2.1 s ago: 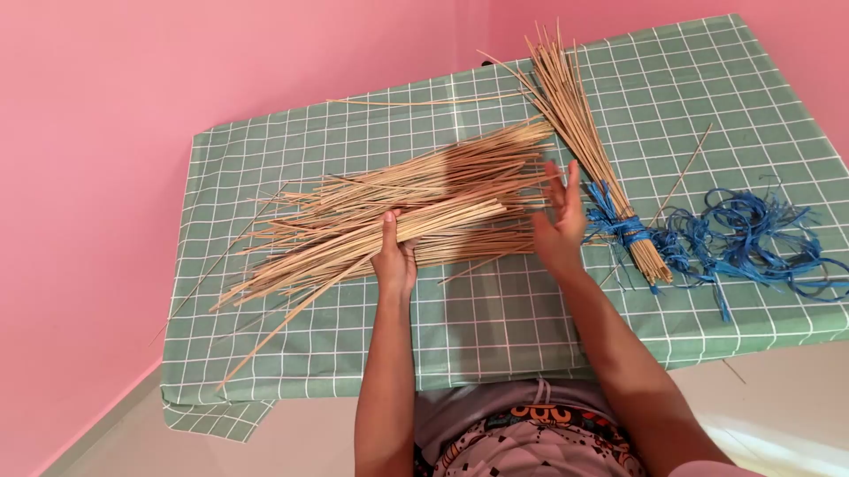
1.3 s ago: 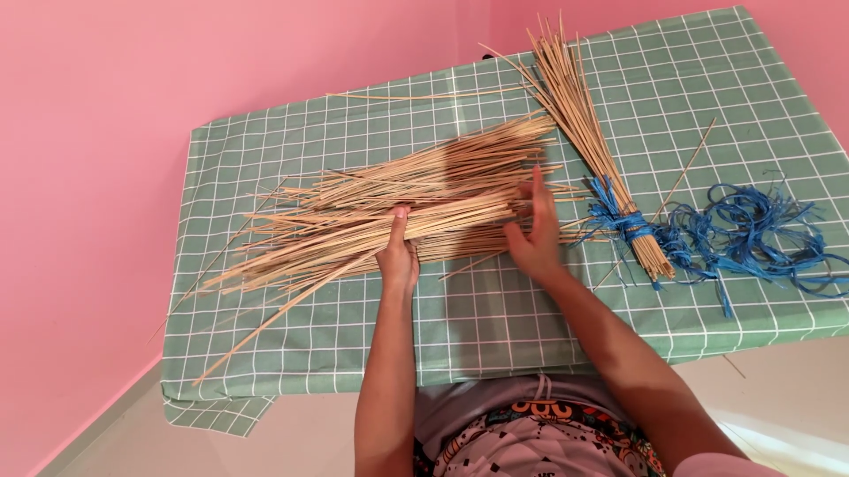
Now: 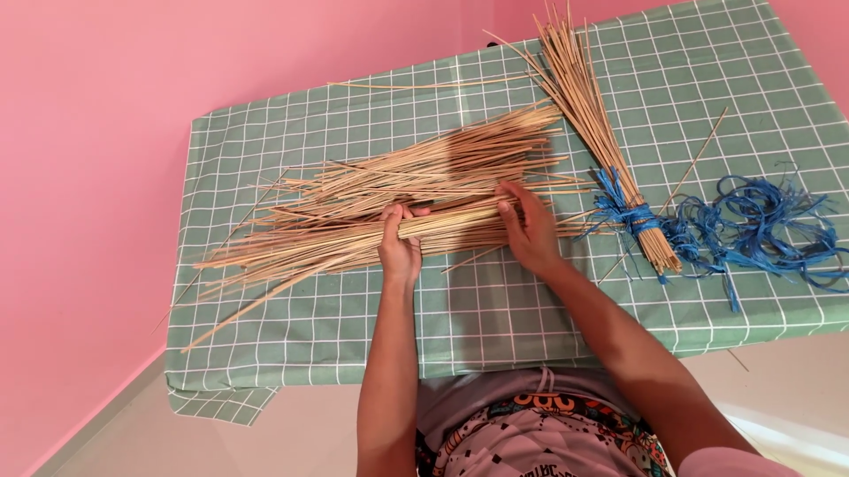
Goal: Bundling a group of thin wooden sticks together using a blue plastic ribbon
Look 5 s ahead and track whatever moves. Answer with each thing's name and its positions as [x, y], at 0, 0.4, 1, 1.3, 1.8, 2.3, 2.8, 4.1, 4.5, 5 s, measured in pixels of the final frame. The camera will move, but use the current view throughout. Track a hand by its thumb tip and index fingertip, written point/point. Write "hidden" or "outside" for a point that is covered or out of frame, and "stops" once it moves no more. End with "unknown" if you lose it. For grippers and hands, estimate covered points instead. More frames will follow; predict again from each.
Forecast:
bunch of thin wooden sticks: [371, 237] [371, 233] [377, 232] [386, 230] [393, 229] [390, 229] [381, 230] stops
thin wooden stick: hidden hidden hidden hidden [443, 199] [458, 192] [495, 182] [496, 120] [448, 188] hidden
left hand: [396, 209]/[403, 215] [393, 204]/[410, 210] [381, 204]/[403, 211] [390, 206]/[410, 214] [401, 210]/[420, 219] [398, 208]/[414, 217] [398, 206]/[413, 215] [399, 204]/[412, 190] [393, 203]/[400, 184] [403, 212]/[413, 203]
right hand: [500, 204]/[499, 181] [501, 207]/[502, 175] [513, 221]/[520, 208] [519, 221]/[515, 201] [548, 179]/[541, 179] [571, 169]/[563, 173] [595, 164]/[584, 161] [629, 167]/[625, 165] [574, 181]/[565, 180] [528, 193]/[512, 194]

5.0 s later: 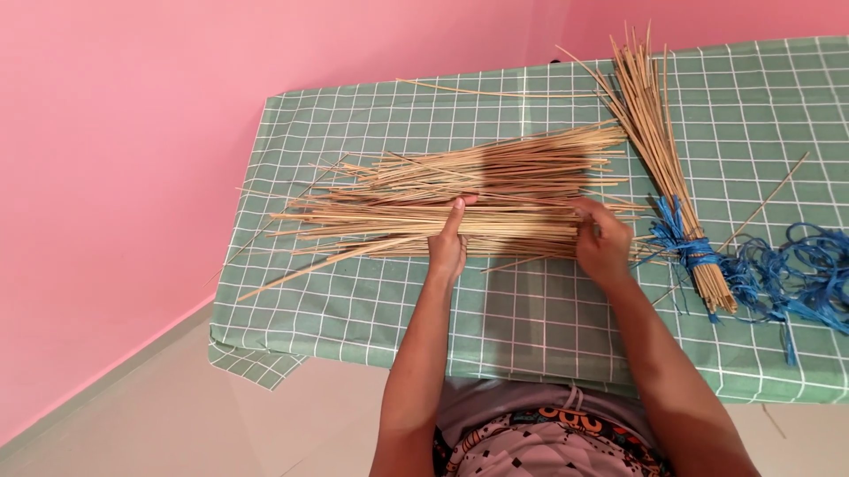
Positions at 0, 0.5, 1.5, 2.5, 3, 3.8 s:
thin wooden stick: hidden hidden hidden hidden [486, 198] [516, 156]
left hand: [456, 208]/[466, 201] [445, 203]/[456, 201] [449, 205]/[450, 206] [445, 201]/[448, 201] [446, 206]/[450, 205] [467, 208]/[468, 201]
right hand: [583, 208]/[567, 207] [587, 223]/[596, 192] [570, 230]/[566, 197] [577, 224]/[581, 197] [575, 208]/[575, 211] [583, 204]/[583, 199]

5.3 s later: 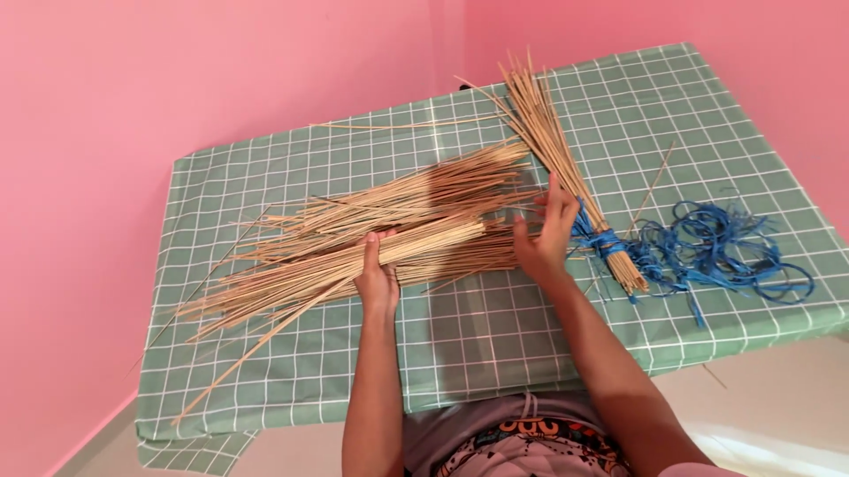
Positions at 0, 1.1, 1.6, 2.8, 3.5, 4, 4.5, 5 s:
blue plastic ribbon: [723, 242] [723, 242] [723, 242] [725, 245] [717, 168] [589, 170] [500, 189] [534, 171]
tangled blue plastic ribbon: hidden hidden hidden hidden [723, 228] [675, 236] [613, 236] [604, 219]
left hand: [373, 239]/[378, 238] [381, 238]/[387, 238] [380, 238]/[386, 238] [379, 241]/[378, 243] [390, 237]/[387, 242] [460, 239]/[468, 246] [438, 242]/[445, 248] [401, 241]/[406, 243]
right hand: [520, 220]/[557, 174] [518, 229]/[546, 183] [497, 234]/[498, 197] [705, 207]/[716, 209] [730, 144]/[710, 114] [551, 142]/[525, 145] [527, 177]/[512, 172] [591, 139]/[584, 137]

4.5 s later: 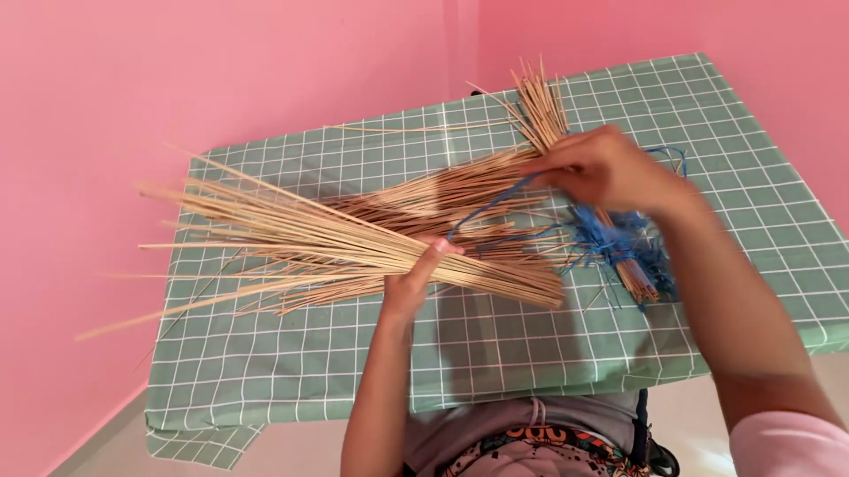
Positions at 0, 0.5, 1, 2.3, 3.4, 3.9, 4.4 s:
bunch of thin wooden sticks: [365, 249] [349, 249] [317, 262] [379, 240] [407, 255] [425, 250] [407, 225]
blue plastic ribbon: [511, 193] [544, 177] [618, 132] [471, 233] [491, 257] [465, 254] [430, 222]
tangled blue plastic ribbon: [624, 238] [614, 223] [588, 177] stops
left hand: [447, 244]/[454, 251] [410, 242]/[415, 245] [357, 246]/[369, 250] [414, 208]/[420, 205] [456, 232]/[466, 234] [445, 224]/[453, 227] [397, 199]/[419, 204]
right hand: [538, 182]/[523, 177] [602, 146]/[595, 144] [779, 135]/[776, 124] [509, 267]/[501, 273] [483, 235]/[485, 231] [541, 146]/[516, 117] [438, 257]/[445, 171]

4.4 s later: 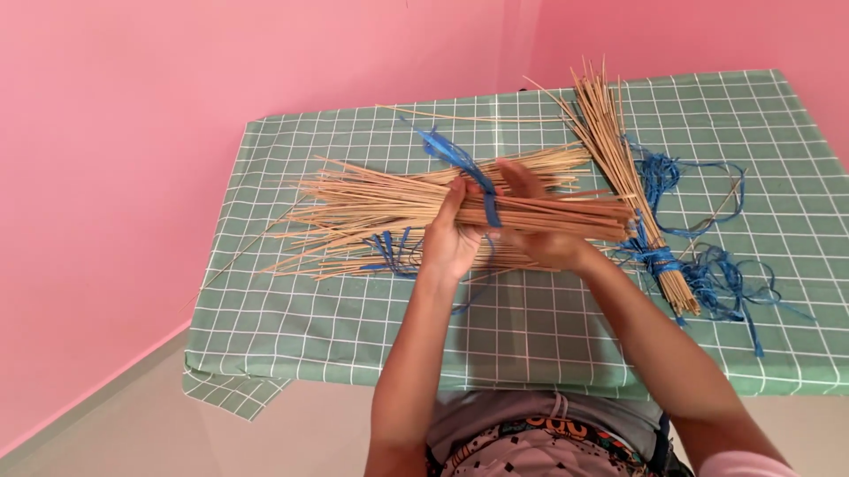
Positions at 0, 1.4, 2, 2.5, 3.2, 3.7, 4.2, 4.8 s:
bunch of thin wooden sticks: [462, 208] [405, 209] [435, 228] [429, 230] [416, 215] [427, 195] [443, 213] [444, 228]
blue plastic ribbon: [490, 205] [477, 204] [486, 245] [476, 236] [489, 210] [477, 184] [504, 223] [502, 244]
left hand: [456, 181]/[476, 189] [424, 181]/[438, 190] [451, 210]/[457, 213] [426, 207]/[443, 206] [431, 205]/[442, 195] [414, 173]/[430, 166] [445, 195]/[469, 191] [457, 210]/[469, 212]
right hand: [486, 243]/[506, 159] [533, 240]/[531, 210] [573, 225]/[554, 223] [580, 214]/[575, 213] [545, 258]/[555, 257] [572, 243]/[584, 243] [559, 202]/[555, 201] [554, 225]/[539, 223]

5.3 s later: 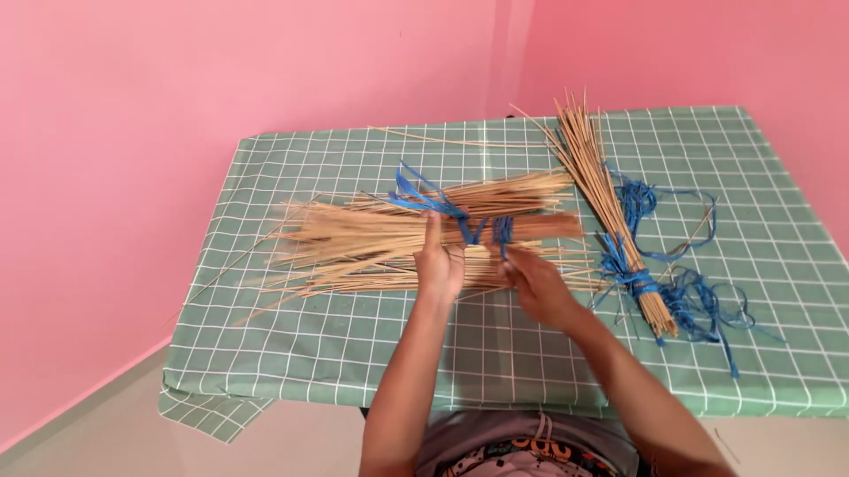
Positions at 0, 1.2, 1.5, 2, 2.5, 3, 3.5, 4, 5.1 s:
bunch of thin wooden sticks: [424, 232] [453, 242] [443, 254] [424, 254] [424, 255] [424, 259] [428, 262] [428, 263] [418, 263]
blue plastic ribbon: [486, 231] [539, 245] [524, 247] [493, 234] [491, 243] stops
left hand: [434, 215]/[437, 213] [501, 264]/[504, 250] [511, 245]/[501, 223] [479, 229]/[470, 227] [485, 233]/[470, 214] [484, 242]/[481, 239] [489, 242]/[483, 235] [489, 242]/[482, 241] [504, 248]/[501, 242]
right hand: [502, 269]/[491, 256] [547, 230]/[533, 224] [530, 235]/[519, 237] [512, 259]/[497, 263] [500, 236]/[504, 235] [497, 242]/[510, 242] [502, 246]/[505, 236] [502, 243]/[519, 238] [505, 245]/[518, 235]

